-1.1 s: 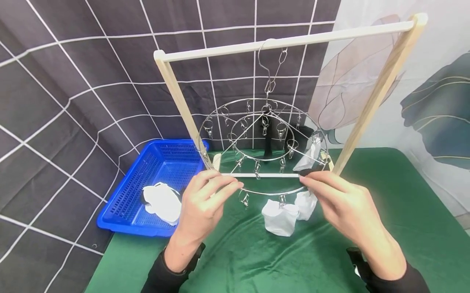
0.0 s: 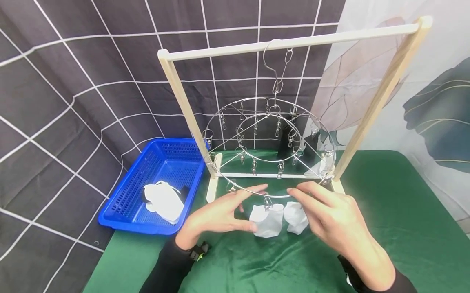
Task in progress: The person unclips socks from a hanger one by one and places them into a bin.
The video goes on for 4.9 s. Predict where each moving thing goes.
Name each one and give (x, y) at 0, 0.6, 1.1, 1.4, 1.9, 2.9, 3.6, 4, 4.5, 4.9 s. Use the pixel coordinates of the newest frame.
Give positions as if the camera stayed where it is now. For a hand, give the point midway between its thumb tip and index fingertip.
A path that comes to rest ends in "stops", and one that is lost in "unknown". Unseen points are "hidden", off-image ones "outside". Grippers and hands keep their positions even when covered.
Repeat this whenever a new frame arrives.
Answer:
white sock: (267, 221) (265, 234) (266, 238) (266, 236) (259, 235) (161, 200) stops
left hand: (265, 208) (266, 221) (267, 223) (269, 222) (261, 224) (144, 185) (240, 196) (259, 193) (250, 193) (238, 188)
right hand: (301, 197) (294, 194) (273, 206) (269, 207) (273, 209) (267, 213) (265, 211) (263, 210) (264, 218) (289, 195)

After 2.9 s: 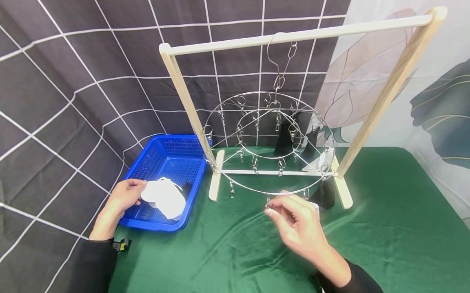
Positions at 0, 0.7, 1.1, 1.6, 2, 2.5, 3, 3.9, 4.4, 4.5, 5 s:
white sock: (315, 208) (315, 208) (315, 208) (315, 208) (315, 208) (315, 208) (315, 208) (273, 236) (273, 236) (274, 235) (273, 240)
left hand: (146, 182) (243, 195) (263, 191) (254, 191) (242, 186) (237, 184) (260, 246) (272, 223) (275, 221) (278, 221) (279, 227)
right hand: (270, 211) (269, 210) (267, 208) (268, 217) (294, 193) (300, 195) (295, 195) (287, 195) (277, 204) (275, 205) (277, 208)

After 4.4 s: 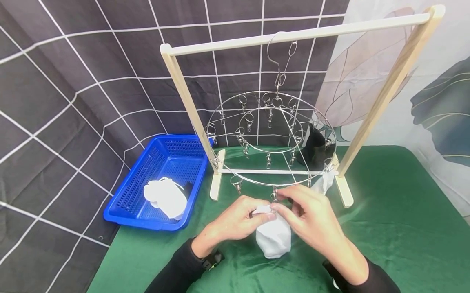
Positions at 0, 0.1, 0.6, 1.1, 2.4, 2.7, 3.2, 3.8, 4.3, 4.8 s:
white sock: (273, 233) (274, 232) (274, 237) (204, 204) (167, 195) stops
left hand: (276, 219) (279, 219) (280, 225) (202, 194) (218, 176) (265, 185) (251, 186) (232, 176) (241, 191) (270, 208)
right hand: (278, 203) (276, 203) (278, 207) (280, 205) (274, 204) (275, 204) (271, 213) (309, 183) (308, 185) (303, 185)

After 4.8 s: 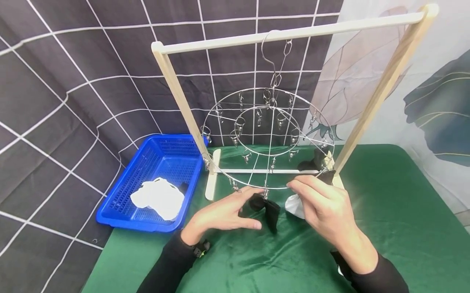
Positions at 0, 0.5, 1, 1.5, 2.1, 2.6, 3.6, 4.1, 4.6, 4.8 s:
black sock: (267, 211) (267, 220) (267, 224) (269, 232) (270, 236) (236, 230) (156, 200) stops
left hand: (265, 208) (270, 210) (269, 214) (275, 219) (276, 223) (240, 214) (134, 186) (223, 176) (251, 184) (247, 183)
right hand: (298, 185) (296, 186) (292, 188) (270, 201) (273, 206) (275, 206) (271, 208) (269, 205) (269, 206) (266, 208)

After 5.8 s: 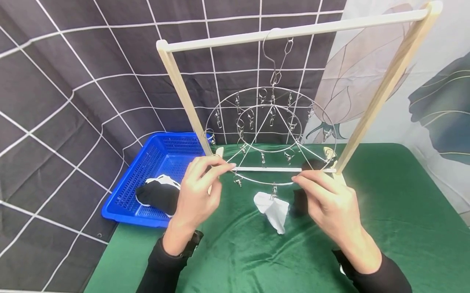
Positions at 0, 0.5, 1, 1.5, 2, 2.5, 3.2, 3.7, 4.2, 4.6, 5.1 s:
white sock: (273, 211) (273, 211) (266, 214) (267, 214) (271, 216) (224, 205) (157, 186) stops
left hand: (228, 173) (265, 203) (269, 204) (270, 205) (275, 209) (218, 196) (141, 179) (179, 174) (268, 191) (265, 186) (246, 178)
right hand: (305, 180) (300, 180) (295, 180) (275, 195) (276, 197) (278, 195) (275, 195) (272, 195) (273, 197) (268, 204) (302, 183)

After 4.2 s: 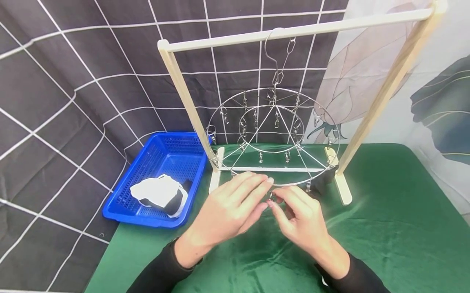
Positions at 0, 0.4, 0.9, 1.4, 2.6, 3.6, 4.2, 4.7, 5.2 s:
black sock: (295, 203) (295, 203) (295, 203) (295, 203) (269, 211) (271, 220) (272, 225) (198, 201) (156, 183)
left hand: (269, 192) (266, 187) (247, 179) (236, 174) (271, 196) (273, 205) (272, 214) (192, 182) (143, 172)
right hand: (274, 198) (269, 205) (303, 185) (304, 182) (301, 184) (273, 200) stops

